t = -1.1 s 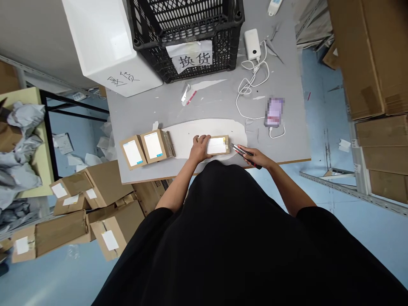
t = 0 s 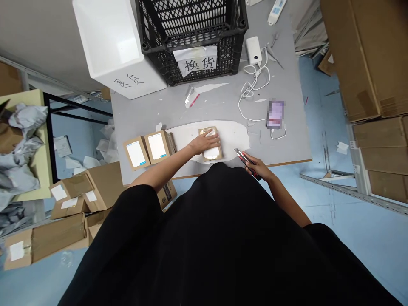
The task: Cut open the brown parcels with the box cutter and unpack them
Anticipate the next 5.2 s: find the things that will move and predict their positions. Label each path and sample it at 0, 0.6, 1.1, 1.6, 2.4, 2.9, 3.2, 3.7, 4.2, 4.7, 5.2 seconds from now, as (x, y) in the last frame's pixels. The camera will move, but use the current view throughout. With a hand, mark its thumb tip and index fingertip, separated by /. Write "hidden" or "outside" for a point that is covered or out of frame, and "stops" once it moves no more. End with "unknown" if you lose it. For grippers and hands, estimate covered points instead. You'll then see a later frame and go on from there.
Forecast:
red and black box cutter: (248, 165) (238, 157) (238, 152) (239, 153) (238, 159) (239, 161) (239, 162) (247, 145) (246, 149) stops
left hand: (208, 153)/(221, 146) (209, 153)/(213, 134) (211, 153)/(214, 134) (212, 154)/(216, 135) (213, 154)/(217, 136) (213, 155)/(217, 136) (214, 155)/(216, 136) (215, 146)/(214, 136) (214, 145)/(213, 136) (212, 144)/(214, 137) (211, 142)/(210, 140)
right hand: (245, 163)/(243, 152) (235, 155)/(233, 143) (235, 151)/(235, 139) (237, 153)/(236, 142) (237, 160)/(235, 149) (237, 163)/(235, 151) (239, 164)/(236, 153) (249, 151)/(249, 144) (222, 147)/(226, 138) stops

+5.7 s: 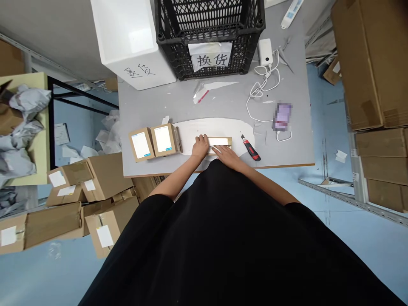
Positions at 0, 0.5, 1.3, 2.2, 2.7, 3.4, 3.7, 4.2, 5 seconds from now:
small brown cardboard parcel: (215, 145) (215, 147) (215, 148) (216, 148) (216, 148) (216, 148) (217, 147) (227, 141) (221, 146)
left hand: (204, 143)/(205, 137) (200, 142)/(204, 140) (223, 155)/(221, 147) (203, 156)/(208, 152) (201, 154)/(205, 151) (207, 159)/(206, 143) (216, 159)/(224, 139) (225, 153)/(221, 134) (206, 148)/(206, 147)
right hand: (218, 156)/(213, 150) (221, 155)/(211, 149) (226, 156)/(224, 145) (221, 156)/(219, 146) (210, 159)/(204, 145) (226, 158)/(226, 154) (226, 156)/(236, 139) (231, 151)/(231, 143) (219, 156)/(217, 142)

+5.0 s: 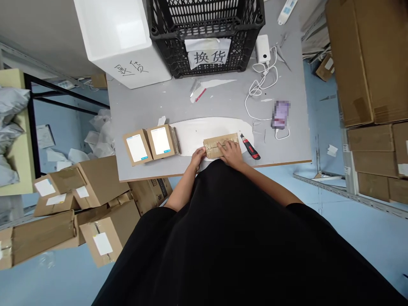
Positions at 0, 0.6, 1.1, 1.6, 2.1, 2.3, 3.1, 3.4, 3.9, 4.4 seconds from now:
red and black box cutter: (251, 148) (247, 146) (239, 146) (224, 142) (223, 143) (224, 143) (231, 144) (237, 144) (245, 143) (259, 143)
left hand: (206, 148)/(206, 147) (215, 160)/(206, 137) (213, 159)/(204, 137) stops
right hand: (220, 156)/(217, 143) (246, 150)/(248, 142) (235, 148)/(236, 145) (220, 146)/(218, 143) (219, 146)/(217, 144) (219, 146)/(217, 144) (227, 145)/(224, 145) (232, 145)/(229, 145) (243, 145)/(238, 144) (255, 145)/(249, 144)

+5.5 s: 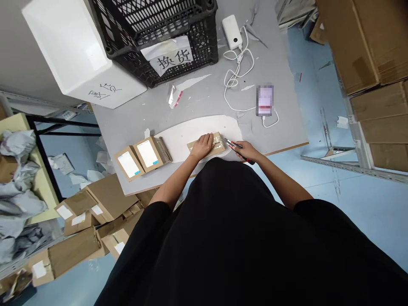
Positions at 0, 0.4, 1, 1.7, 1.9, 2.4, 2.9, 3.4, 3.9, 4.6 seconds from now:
left hand: (215, 144)/(214, 135) (215, 144)/(213, 135) (216, 144)/(213, 135) (215, 143)/(213, 135) (215, 143)/(213, 135) (215, 143)/(213, 135) (215, 143)/(213, 135) (217, 148)/(214, 142) (220, 153)/(216, 145) (219, 149)/(218, 147)

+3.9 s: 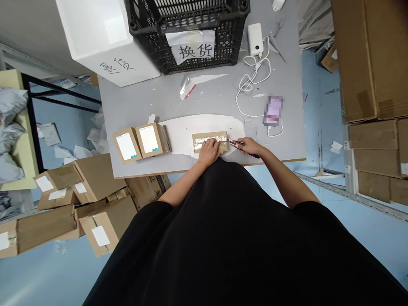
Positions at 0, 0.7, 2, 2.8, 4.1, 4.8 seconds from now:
red and black box cutter: (244, 149) (244, 149) (245, 150) (244, 149) (246, 154) (253, 156)
right hand: (235, 147)/(235, 148) (235, 148)/(235, 149) (237, 148)/(237, 150) (237, 150)/(236, 151) (239, 153)/(238, 154) (247, 153)/(247, 154)

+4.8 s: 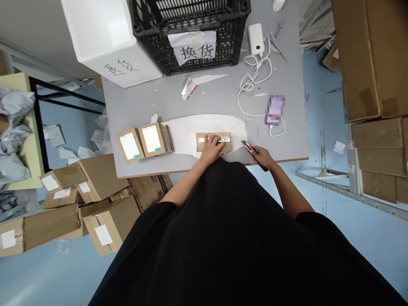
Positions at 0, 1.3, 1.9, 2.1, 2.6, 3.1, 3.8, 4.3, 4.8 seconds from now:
small brown cardboard parcel: (214, 143) (204, 141) (207, 145) stops
red and black box cutter: (256, 156) (239, 160) (238, 151) (238, 151) (238, 152) (238, 154) (240, 156) (240, 159) (250, 150)
left hand: (225, 153)/(226, 145) (207, 152)/(213, 136) (214, 156)/(213, 136) (214, 156)/(213, 136) (215, 156)/(214, 136) (215, 156)/(213, 137) (215, 156)/(213, 137) (215, 157)/(214, 137) (214, 148)/(214, 136)
right hand: (249, 152)/(249, 154) (234, 157)/(235, 157) (233, 148)/(233, 148) (232, 148)/(232, 147) (231, 149)/(232, 150) (231, 151)/(232, 152) (234, 155)/(233, 155) (236, 158)/(236, 158) (249, 150)/(247, 148)

